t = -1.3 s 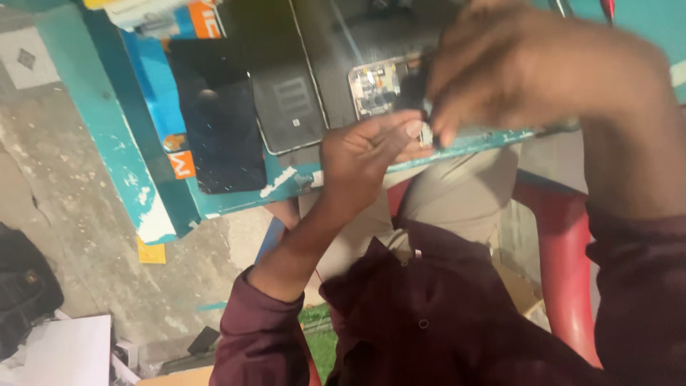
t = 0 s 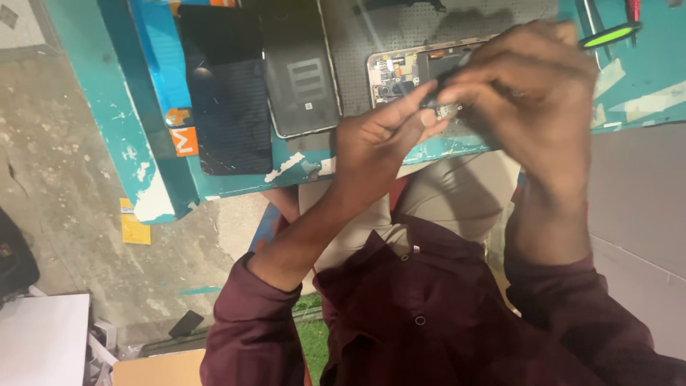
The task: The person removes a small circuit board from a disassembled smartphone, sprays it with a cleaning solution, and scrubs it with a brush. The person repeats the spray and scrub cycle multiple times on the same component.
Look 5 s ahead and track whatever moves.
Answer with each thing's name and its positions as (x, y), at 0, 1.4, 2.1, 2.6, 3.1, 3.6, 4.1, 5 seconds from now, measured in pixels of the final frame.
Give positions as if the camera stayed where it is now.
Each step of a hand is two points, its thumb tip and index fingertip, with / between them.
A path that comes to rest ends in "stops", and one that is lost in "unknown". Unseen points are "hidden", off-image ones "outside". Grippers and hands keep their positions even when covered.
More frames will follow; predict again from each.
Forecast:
small circuit board: (446, 109) (433, 108) (437, 108) (436, 110) (435, 109) (425, 110) (418, 116) (428, 109)
black and green toothbrush: (607, 38) (630, 51) (625, 47) (596, 40) (599, 23) (593, 19) (591, 19) (597, 15)
left hand: (425, 118)/(432, 86) (421, 118)/(414, 70) (421, 120)/(416, 71) (423, 120)/(418, 72) (411, 117)/(420, 78) (387, 102)/(413, 75) (401, 102)/(415, 75) (414, 103)/(422, 81)
right hand: (452, 95)/(464, 82) (461, 90)/(468, 79) (465, 87)/(472, 77) (454, 93)/(466, 87) (443, 100)/(453, 89) (428, 95)/(447, 89) (430, 102)/(445, 96) (438, 108)/(452, 97)

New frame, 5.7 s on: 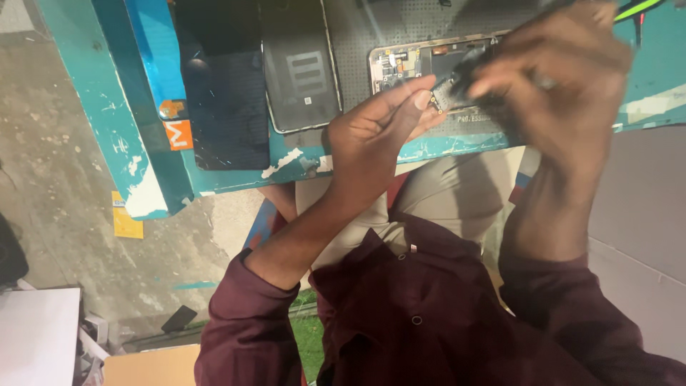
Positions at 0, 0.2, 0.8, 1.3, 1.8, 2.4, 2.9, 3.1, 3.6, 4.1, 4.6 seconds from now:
small circuit board: (443, 93) (444, 91) (441, 94) (433, 107) (438, 109) (439, 106) (447, 93) (447, 89) (439, 114) (441, 117) (449, 106)
black and green toothbrush: (635, 11) (631, 15) (657, 60) (670, 95) (663, 98) (663, 95) (649, 102) (664, 95) (666, 48) (669, 23) outside
left hand: (418, 101)/(429, 80) (419, 103)/(430, 81) (412, 105)/(423, 80) (418, 119)/(424, 88) (422, 125)/(427, 94) (420, 114)/(426, 93) (429, 110)/(437, 83) (427, 110)/(436, 80) (430, 118)/(441, 92) stops
right hand: (455, 83)/(471, 81) (454, 101)/(471, 88) (496, 91)/(514, 78) (517, 104)/(542, 89) (518, 101)/(546, 88) (525, 97)/(550, 87) (500, 111)/(528, 96) (492, 122)/(515, 102) (475, 122)/(477, 116) (477, 118)/(483, 109) (470, 112)/(479, 99)

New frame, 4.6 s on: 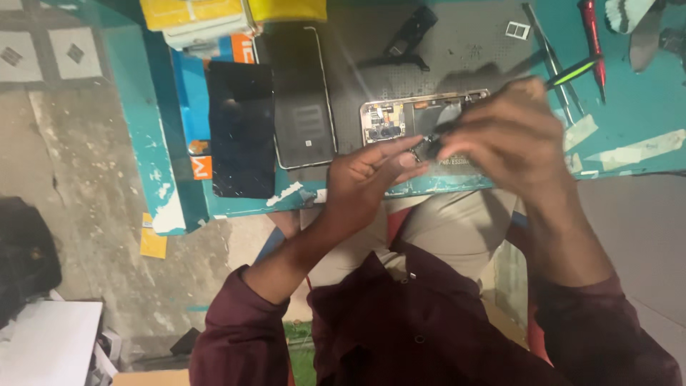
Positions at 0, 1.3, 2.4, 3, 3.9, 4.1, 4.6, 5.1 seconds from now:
small circuit board: (424, 151) (421, 167) (426, 158) (423, 158) stops
black and green toothbrush: (573, 73) (527, 67) (573, 90) (548, 87) (539, 94) (550, 81) (555, 75) (539, 72)
left hand: (404, 161)/(418, 143) (411, 166)/(420, 151) (411, 169)/(408, 127) (411, 169)/(411, 131) (406, 167)/(411, 131) (404, 166)/(408, 133) (401, 164)/(406, 133) (401, 165)/(413, 143)
right hand: (441, 156)/(447, 146) (424, 169)/(428, 156) (436, 149)/(446, 133) (432, 151)/(439, 137) (426, 153)/(436, 132) (433, 148)/(442, 132) (431, 154)/(439, 133) (426, 166)/(434, 150)

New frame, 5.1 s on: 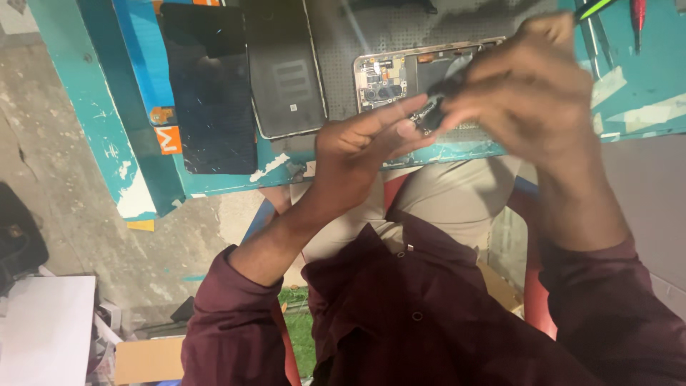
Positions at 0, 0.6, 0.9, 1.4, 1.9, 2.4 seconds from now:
black and green toothbrush: (594, 9) (596, 6) (595, 12) (589, 5) (583, 6) outside

